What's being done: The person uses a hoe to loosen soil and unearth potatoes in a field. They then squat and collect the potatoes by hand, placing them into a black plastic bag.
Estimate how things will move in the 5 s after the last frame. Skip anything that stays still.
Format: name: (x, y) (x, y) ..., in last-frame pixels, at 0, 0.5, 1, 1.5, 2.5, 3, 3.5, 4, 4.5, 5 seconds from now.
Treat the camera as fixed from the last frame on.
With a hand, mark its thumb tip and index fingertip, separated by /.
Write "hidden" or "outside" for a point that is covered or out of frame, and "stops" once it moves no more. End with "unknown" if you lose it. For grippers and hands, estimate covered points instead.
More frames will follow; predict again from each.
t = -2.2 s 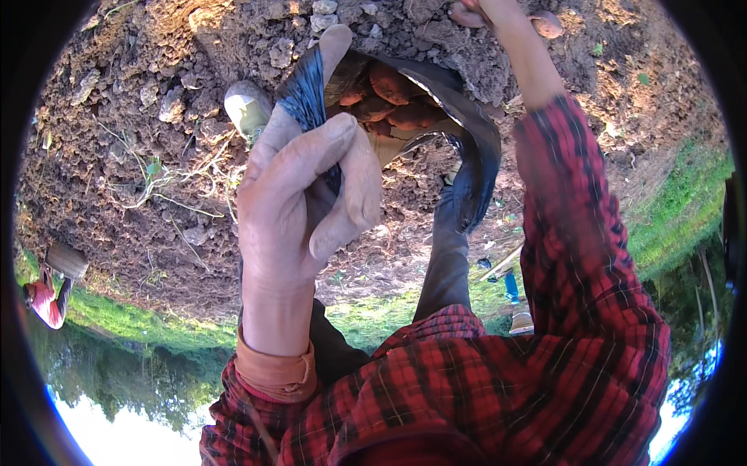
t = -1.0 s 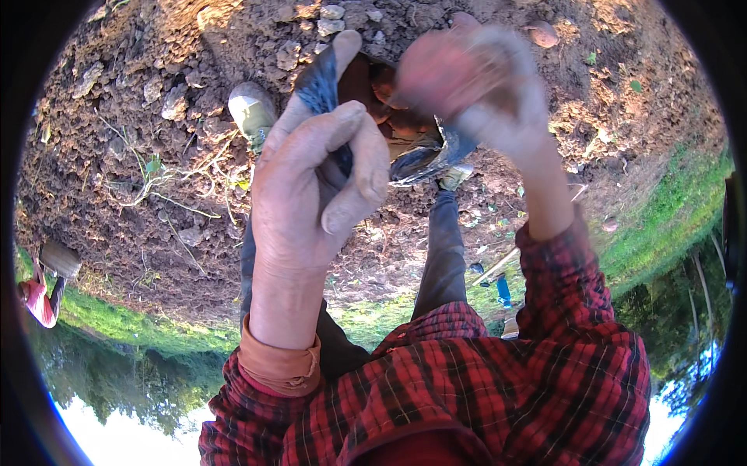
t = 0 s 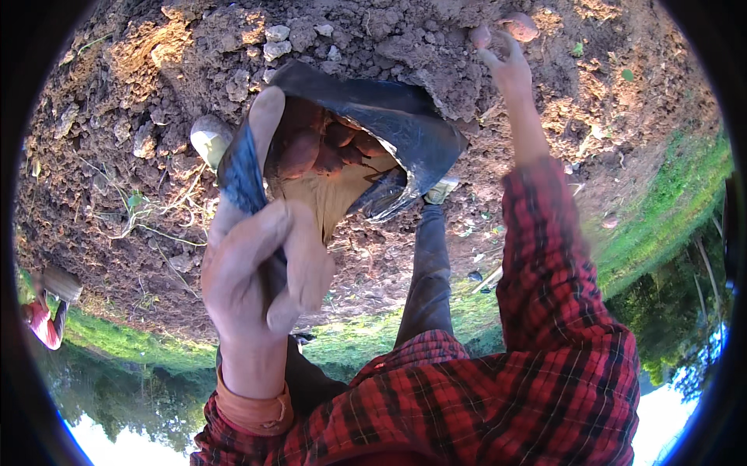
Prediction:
black plastic bag: (344, 146) (349, 143) (373, 127) (348, 120) (336, 112) (368, 172) (362, 159) (401, 174) (403, 310) (360, 393)
small reddish sweet potato: (480, 37) (403, 140) hidden hidden hidden hidden hidden hidden hidden hidden
round reddish sweet potato: (519, 27) (519, 27) (510, 37) (480, 25) hidden hidden hidden hidden hidden hidden
long tapered sweet potato: outside outside outside outside (488, 35) (536, 138) (391, 134) hidden hidden hidden
oval reddish sweet potato: outside outside outside outside (507, 43) (501, 119) (306, 172) hidden hidden hidden
left hand: (265, 197)/(278, 111) (277, 184)/(284, 108) (299, 189)/(276, 113) (312, 192)/(303, 125) (309, 215)/(312, 142) (290, 207)/(288, 126) (247, 227)/(270, 143) (353, 224)/(359, 205) (400, 351)/(396, 338) (394, 393)/(389, 385)
right hand: (476, 49)/(499, 31) (434, 136)/(441, 68) (493, 37)/(510, 23) (447, 38)/(452, 13) (478, 18)/(487, 19) (570, 128)/(512, 84) (418, 155)/(424, 134) (508, 221)/(504, 212) (506, 289)/(508, 273) (379, 404)/(376, 404)

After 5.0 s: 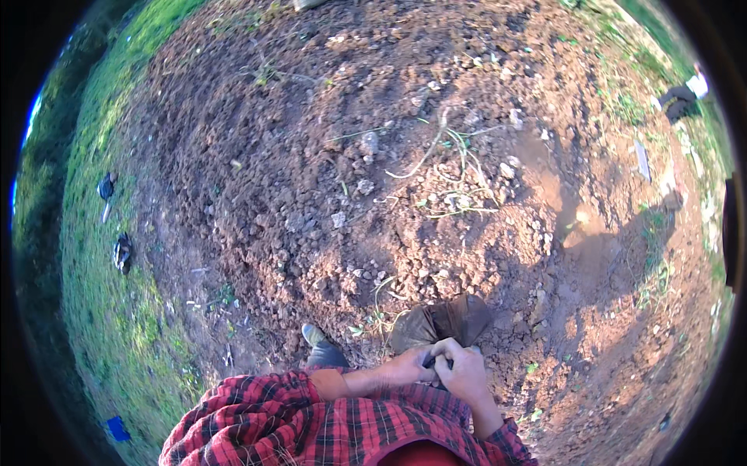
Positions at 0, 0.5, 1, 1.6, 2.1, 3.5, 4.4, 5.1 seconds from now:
black plastic bag: (441, 326) (121, 307) (157, 307) (173, 313) (148, 280) (94, 139) (106, 143) (96, 153)
left hand: (439, 373)/(448, 359) (232, 324)/(228, 317) (173, 342)/(172, 338) (163, 361)/(158, 361) (163, 313)/(161, 316) (101, 155)/(102, 154) (113, 154)/(112, 157) (105, 149)/(107, 151)
right hand: (442, 356)/(440, 352) (198, 325)/(193, 322) (153, 265)/(145, 263) (277, 102)/(281, 101) (160, 166)/(165, 163) (138, 113)/(142, 113) (135, 100)/(137, 101) (129, 110)/(130, 111)

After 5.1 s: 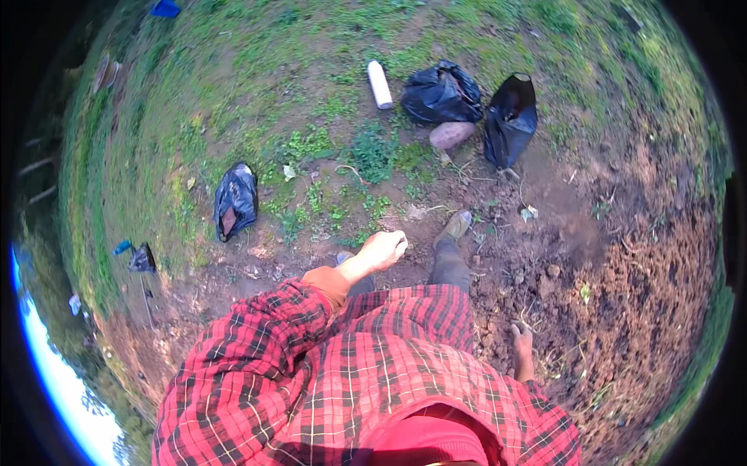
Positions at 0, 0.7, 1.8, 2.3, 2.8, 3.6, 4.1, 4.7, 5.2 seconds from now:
left hand: (404, 249)/(399, 247) (303, 343)/(306, 343) (133, 314)/(129, 312) (201, 356)/(206, 357) (175, 334)/(180, 335) (146, 333)/(149, 333) (141, 326)/(144, 326) (138, 338)/(141, 339) (132, 331)/(134, 330)
right hand: (512, 325)/(510, 321) (308, 185)/(322, 177) (148, 305)/(155, 311) (135, 270)/(140, 267) (123, 254)/(126, 251) (123, 275)/(125, 273) (118, 278)/(119, 276) (121, 301)/(122, 298) (128, 300)/(129, 298)

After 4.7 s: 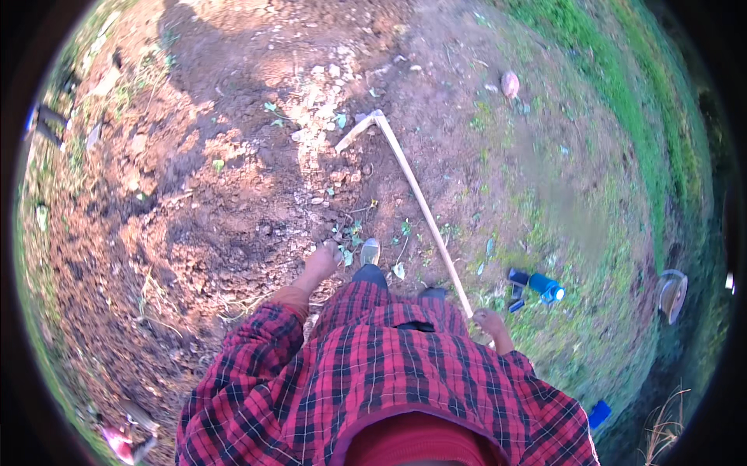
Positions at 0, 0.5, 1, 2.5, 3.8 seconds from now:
left hand: (340, 252)/(334, 252) (384, 189)/(380, 187) (387, 215)/(385, 203) (454, 201)/(460, 197) (461, 439)/(468, 425)
right hand: (474, 312)/(476, 310) (458, 296)/(458, 298) (436, 247)/(440, 243) (447, 278)/(436, 265) outside

